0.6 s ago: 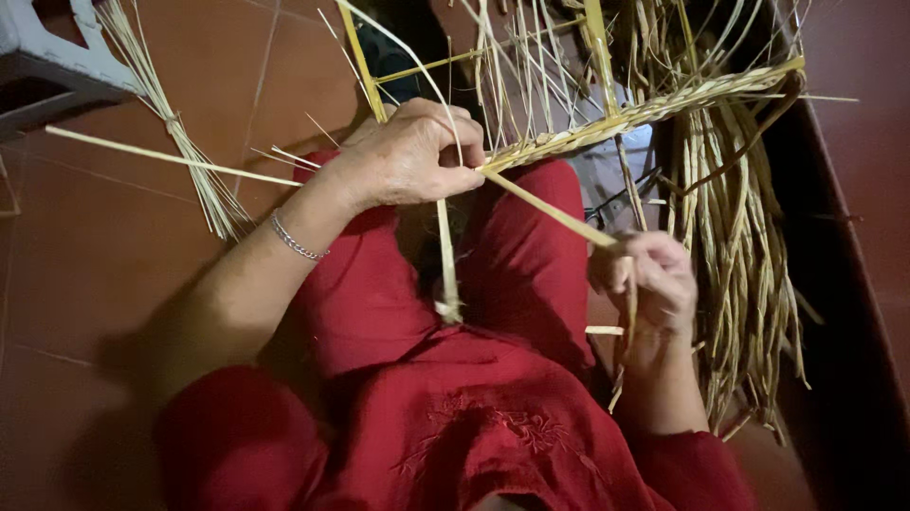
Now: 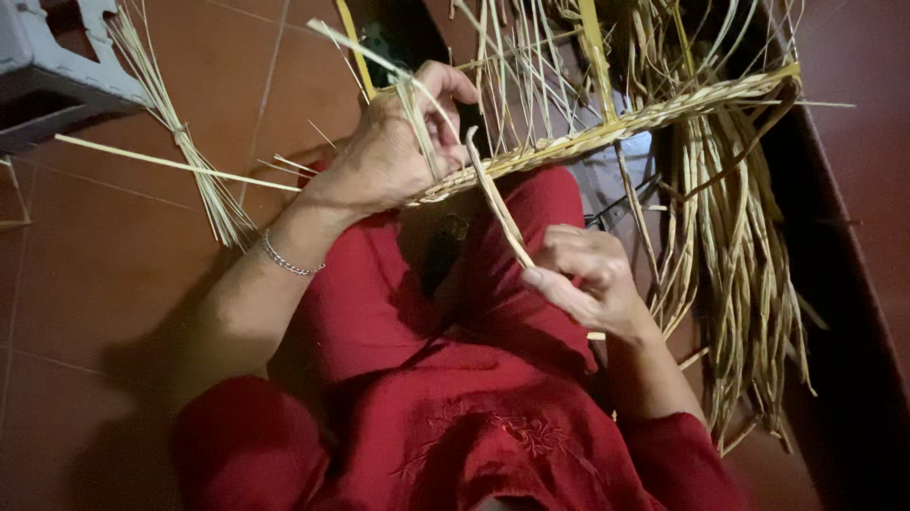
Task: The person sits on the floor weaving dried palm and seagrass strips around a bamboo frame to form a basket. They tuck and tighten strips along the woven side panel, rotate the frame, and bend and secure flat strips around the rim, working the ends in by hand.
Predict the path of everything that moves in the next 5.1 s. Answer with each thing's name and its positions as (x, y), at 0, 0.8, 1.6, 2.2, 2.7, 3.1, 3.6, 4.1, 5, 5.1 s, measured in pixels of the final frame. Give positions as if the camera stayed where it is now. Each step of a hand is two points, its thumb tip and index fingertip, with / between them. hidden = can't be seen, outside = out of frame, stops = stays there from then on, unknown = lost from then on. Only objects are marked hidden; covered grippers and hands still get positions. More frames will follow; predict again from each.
flat tan seagrass weaving strip: (509, 227) (524, 148) (531, 154) (513, 162) (519, 200) (559, 224) (607, 256) (512, 217) (522, 217) (509, 207)
left hand: (469, 155)/(471, 103) (488, 125)/(489, 115) (501, 170)/(499, 146) (497, 167)/(501, 148) (489, 151)/(494, 150) (482, 181)/(497, 171) (494, 158)/(496, 166) (490, 144)/(502, 148) (495, 169)/(449, 99) (495, 170)/(451, 102)
right hand: (528, 272)/(557, 285) (517, 208)/(516, 180) (514, 201)/(516, 175) (517, 191)/(526, 171) (555, 243)/(563, 242) (616, 270)/(622, 260) (518, 181)/(537, 191) (524, 255)/(534, 243) (536, 276)/(551, 281) (526, 284)/(534, 281)

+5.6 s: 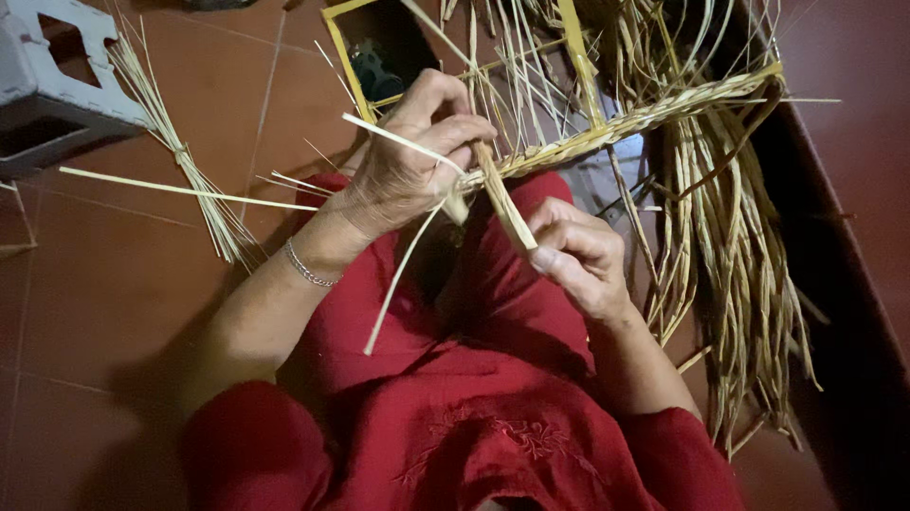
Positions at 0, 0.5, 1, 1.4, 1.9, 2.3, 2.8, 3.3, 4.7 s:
flat tan seagrass weaving strip: (505, 206) (486, 177) (478, 195) (486, 191) (491, 187) (536, 227) (511, 201) (522, 215) (531, 176)
left hand: (470, 153)/(489, 126) (492, 137)/(486, 131) (486, 180)/(483, 159) (486, 177)/(485, 156) (487, 172)/(488, 162) (473, 175)/(498, 167) (484, 204)/(495, 161) (481, 186)/(485, 172) (495, 146)/(505, 134)
right hand: (544, 254)/(541, 262) (505, 210)/(502, 181) (500, 211)/(496, 184) (496, 210)/(499, 181) (496, 206)/(508, 201) (573, 263)/(583, 253) (526, 224)/(530, 203) (545, 237)/(552, 240) (572, 194)/(546, 216)

